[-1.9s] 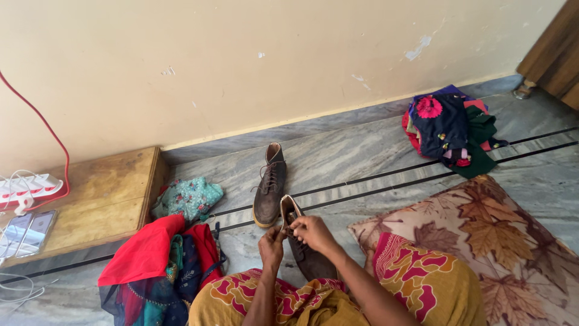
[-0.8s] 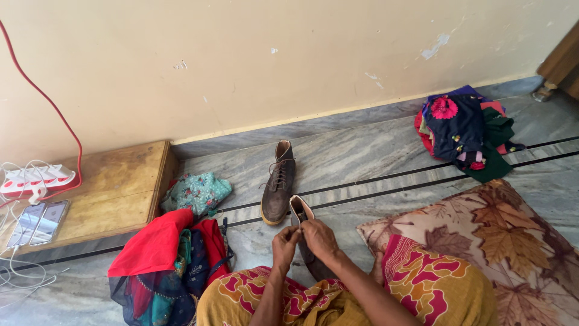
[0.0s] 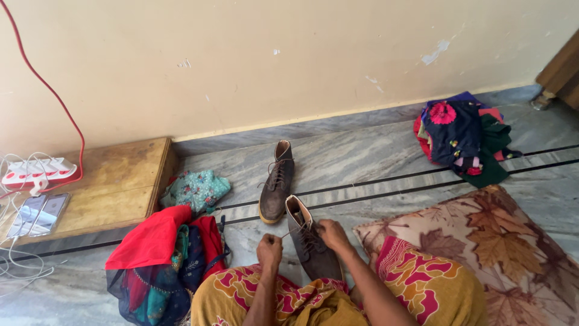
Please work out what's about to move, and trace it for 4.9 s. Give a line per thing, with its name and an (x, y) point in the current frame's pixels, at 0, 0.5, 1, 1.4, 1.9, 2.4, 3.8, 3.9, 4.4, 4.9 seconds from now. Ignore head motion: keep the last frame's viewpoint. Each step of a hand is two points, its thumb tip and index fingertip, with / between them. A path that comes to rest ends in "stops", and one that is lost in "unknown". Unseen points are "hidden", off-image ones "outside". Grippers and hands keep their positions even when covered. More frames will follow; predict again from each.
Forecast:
brown ankle boot: (312, 243) (316, 249) (324, 254) (324, 254) (320, 248) (316, 237) (315, 234) (316, 235) (317, 238) (317, 240)
brown shoelace: (306, 235) (311, 241) (316, 245) (324, 246) (315, 248) (317, 227) (316, 229) (314, 230) stops
left hand: (276, 237)/(276, 240) (245, 246)/(251, 244) (265, 231)/(263, 226) (315, 247)/(317, 241) (311, 248)/(318, 241) (313, 241)/(314, 239) (313, 239)/(313, 232) (312, 235)/(311, 230) (309, 230)/(309, 228) (294, 218)/(290, 217)
right hand: (316, 230)/(316, 227) (344, 239)/(345, 243) (356, 240)/(352, 239) (343, 254)/(332, 236) (325, 258)/(317, 255) (347, 237)/(337, 230) (323, 239)/(318, 223) (318, 238)/(315, 227) (316, 234)/(315, 227) (327, 242)/(328, 237)

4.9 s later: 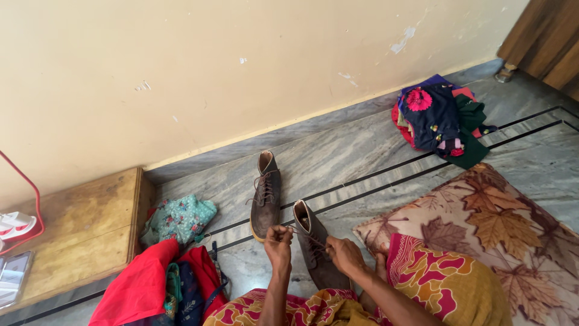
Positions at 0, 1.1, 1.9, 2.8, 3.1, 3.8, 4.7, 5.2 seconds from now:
brown ankle boot: (318, 250) (335, 199) stops
brown ankle boot: (266, 197) (257, 220) (277, 223) (317, 250) (317, 248) (320, 257) (320, 253) (311, 253)
brown shoelace: (265, 188) (265, 188) (265, 188) (319, 250) (319, 245) (321, 247) (316, 240) (312, 239)
brown shoelace: (311, 242) (335, 187) stops
left hand: (291, 229)/(286, 230) (286, 252)/(282, 239) (307, 260)/(287, 240) (330, 296)/(329, 287) (330, 293)/(331, 287) (312, 251)/(306, 235) (308, 238)/(303, 236) (270, 232)/(267, 226)
right hand: (328, 249)/(329, 243) (333, 260)/(325, 254) (334, 255)/(324, 250) (322, 230)/(324, 227) (325, 222)/(323, 211) (328, 236)/(326, 236) (320, 237)/(323, 234) (366, 225)/(370, 219)

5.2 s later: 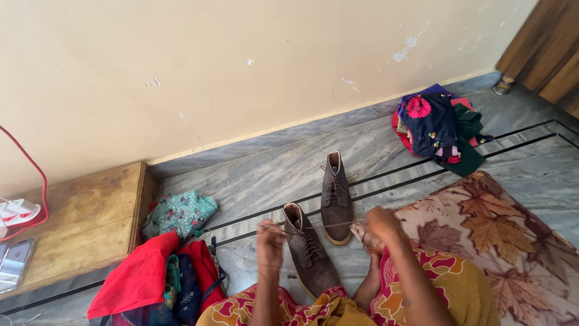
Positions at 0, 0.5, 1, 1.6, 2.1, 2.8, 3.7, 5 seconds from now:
brown shoelace: (311, 238) (310, 249) (315, 250) (314, 248) (316, 248) (304, 243) (325, 244) (316, 247)
left hand: (270, 229)/(267, 223) (288, 235)/(283, 216) (308, 244)/(307, 229) (310, 235)/(309, 232) (312, 237)/(309, 229) (226, 230)/(223, 220) (310, 247)/(310, 234) (304, 251)/(307, 226)
right hand: (365, 227)/(369, 222) (319, 233)/(300, 222) (323, 236)/(316, 230) (323, 234)/(312, 218) (325, 233)/(315, 217) (322, 235)/(316, 228) (387, 207)/(378, 200) (316, 237)/(313, 236)

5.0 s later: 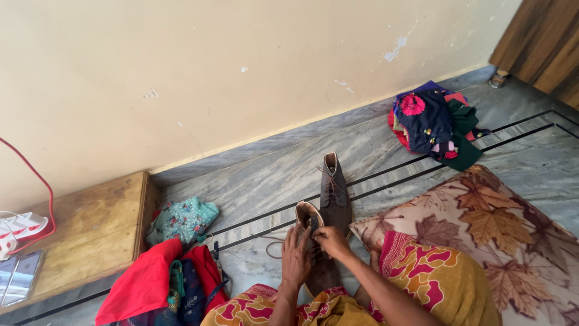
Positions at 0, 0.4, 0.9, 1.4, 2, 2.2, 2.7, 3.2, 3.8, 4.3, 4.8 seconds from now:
brown ankle boot: (317, 249) (316, 249) (314, 252) (314, 248) (316, 248) (317, 251) (313, 251) (303, 253) (303, 252) (308, 247) (311, 248)
brown shoelace: (315, 246) (323, 239) (309, 247) (289, 244) (318, 242) (324, 240) (322, 253) (296, 253) (270, 260) (265, 255) (311, 242)
left hand: (303, 251)/(305, 226) (311, 252)/(304, 231) (312, 246)/(304, 232) (219, 245)/(206, 239) (307, 252)/(305, 227) (314, 251)/(310, 228) (311, 246)/(309, 239) (298, 234)/(291, 230) (307, 266)/(310, 263) (225, 242)/(208, 228) (297, 252)/(300, 226)
right hand: (315, 237)/(312, 236) (363, 204)/(355, 211) (323, 238)/(313, 231) (323, 239)/(317, 227) (327, 217)/(322, 220) (355, 219)/(348, 220) (329, 234)/(323, 236) (320, 253)/(307, 238) (318, 244)/(307, 239) (310, 249)/(307, 243) (320, 231)/(316, 235)

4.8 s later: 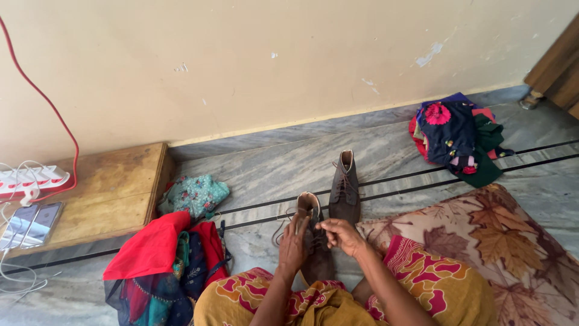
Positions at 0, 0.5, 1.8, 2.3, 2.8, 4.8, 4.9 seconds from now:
brown shoelace: (314, 233) (327, 232) (285, 219) (271, 244) (269, 243) (461, 316) (429, 299)
left hand: (299, 240)/(305, 215) (312, 240)/(313, 229) (177, 230)/(173, 224) (304, 241)/(307, 221) (305, 243)/(307, 232) (311, 255)/(310, 236) (314, 246)/(310, 232)
right hand: (324, 222)/(320, 226) (419, 209)/(396, 204) (314, 242)/(314, 235) (323, 219)/(317, 223) (387, 221)/(368, 228) outside (470, 232)/(459, 228)

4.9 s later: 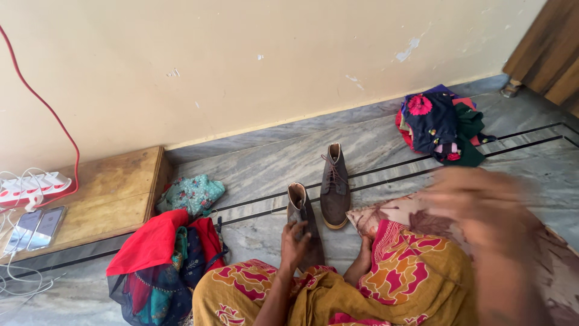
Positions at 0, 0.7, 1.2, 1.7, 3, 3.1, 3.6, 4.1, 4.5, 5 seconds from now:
brown shoelace: (404, 261) (292, 215) (272, 214) (243, 208) (248, 229) stops
left hand: (309, 234)/(306, 221) (215, 221)/(224, 220) (119, 243)/(131, 235) (96, 214)/(100, 207) (308, 234)/(307, 231) (311, 234)/(309, 232) (316, 234)/(313, 232) stops
right hand: (437, 198)/(428, 197) (358, 217)/(351, 220) (408, 198)/(406, 203) (380, 188)/(377, 192) (321, 232)/(319, 228) stops

